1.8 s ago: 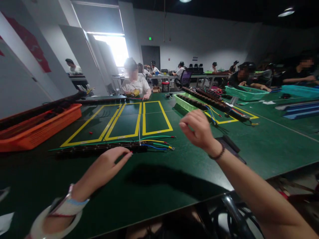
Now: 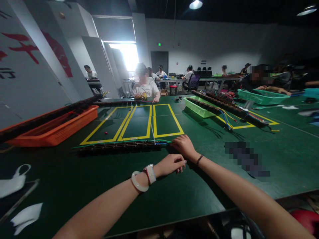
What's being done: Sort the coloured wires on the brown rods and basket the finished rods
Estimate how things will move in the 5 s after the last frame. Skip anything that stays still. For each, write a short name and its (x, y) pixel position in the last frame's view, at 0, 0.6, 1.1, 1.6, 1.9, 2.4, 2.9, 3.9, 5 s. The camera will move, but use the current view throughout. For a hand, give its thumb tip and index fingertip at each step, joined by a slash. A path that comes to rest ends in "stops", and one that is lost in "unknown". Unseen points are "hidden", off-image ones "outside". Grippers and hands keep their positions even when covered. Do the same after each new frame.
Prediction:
left hand: (188, 162)/(185, 167) (192, 186)/(193, 187) unknown
right hand: (171, 145)/(172, 144) (174, 149)/(170, 145) (172, 200)/(160, 190) (173, 159)/(166, 153) (175, 145)/(175, 137) (175, 145)/(175, 144) (175, 147)/(175, 147) (174, 148)/(174, 146) (172, 140)/(171, 138)

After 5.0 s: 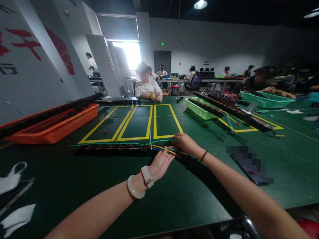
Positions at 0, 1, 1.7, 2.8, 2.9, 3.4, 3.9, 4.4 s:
brown rod with green, yellow, blue and red wires: (116, 149) (122, 147) (124, 147) (127, 146) (128, 146) (127, 146) (117, 149) (107, 150)
left hand: (168, 146)/(171, 147) (169, 147)/(173, 149) (169, 146)/(174, 146) (169, 147)/(176, 151) (169, 147)/(176, 150) (173, 147)/(182, 160) (183, 156)/(185, 177) (189, 180)/(184, 191)
right hand: (172, 142)/(171, 140) (175, 144)/(178, 147) (179, 155)/(183, 152) (180, 143)/(187, 147) (179, 149)/(182, 148) (177, 151)/(174, 150) (174, 152)/(171, 149) (153, 155)/(156, 144)

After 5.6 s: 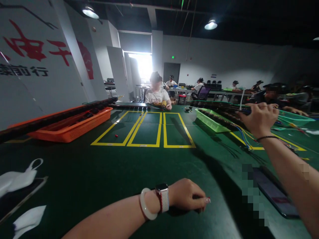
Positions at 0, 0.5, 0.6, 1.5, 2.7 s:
brown rod with green, yellow, blue and red wires: (224, 110) (229, 118) (228, 118) (225, 120) (225, 120)
long brown rod with yellow, red and blue wires: (69, 115) (69, 115) (69, 115) (69, 115) (62, 117)
left hand: (208, 204)/(202, 212) (208, 204)/(202, 212) (207, 204)/(202, 211) (192, 171)/(193, 179) (42, 135)/(22, 129)
right hand: (238, 111)/(248, 106) (246, 122)/(257, 121) (244, 124)/(255, 124) (180, 167)/(175, 155) (180, 165)/(176, 156)

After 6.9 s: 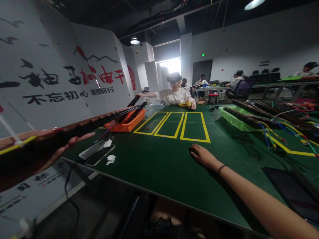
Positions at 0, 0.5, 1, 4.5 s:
long brown rod with yellow, red and blue wires: hidden hidden (152, 138) (169, 135)
right hand: (192, 153)/(190, 148) (193, 154)/(191, 149) (192, 158)/(187, 156) unknown

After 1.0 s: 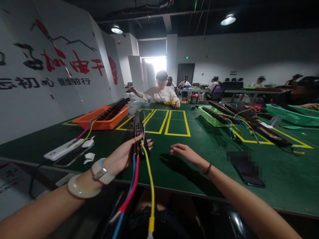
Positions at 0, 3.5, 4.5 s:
long brown rod with yellow, red and blue wires: (138, 131) (154, 130) (144, 126)
left hand: (146, 137)/(150, 139) (145, 129)/(149, 131) (142, 125)/(143, 130)

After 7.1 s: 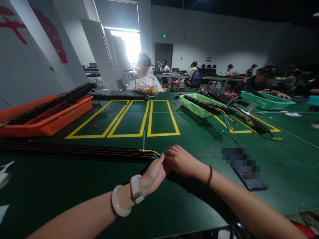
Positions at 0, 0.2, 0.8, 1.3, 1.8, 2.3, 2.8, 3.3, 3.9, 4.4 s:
right hand: (167, 162)/(165, 160) (167, 162)/(164, 159) (170, 169)/(173, 162) (175, 150)/(176, 151) (172, 148)/(174, 149) (174, 179)/(172, 164) (175, 156)/(171, 153) (172, 160)/(170, 159) (172, 154)/(173, 154) (175, 176)/(174, 166)

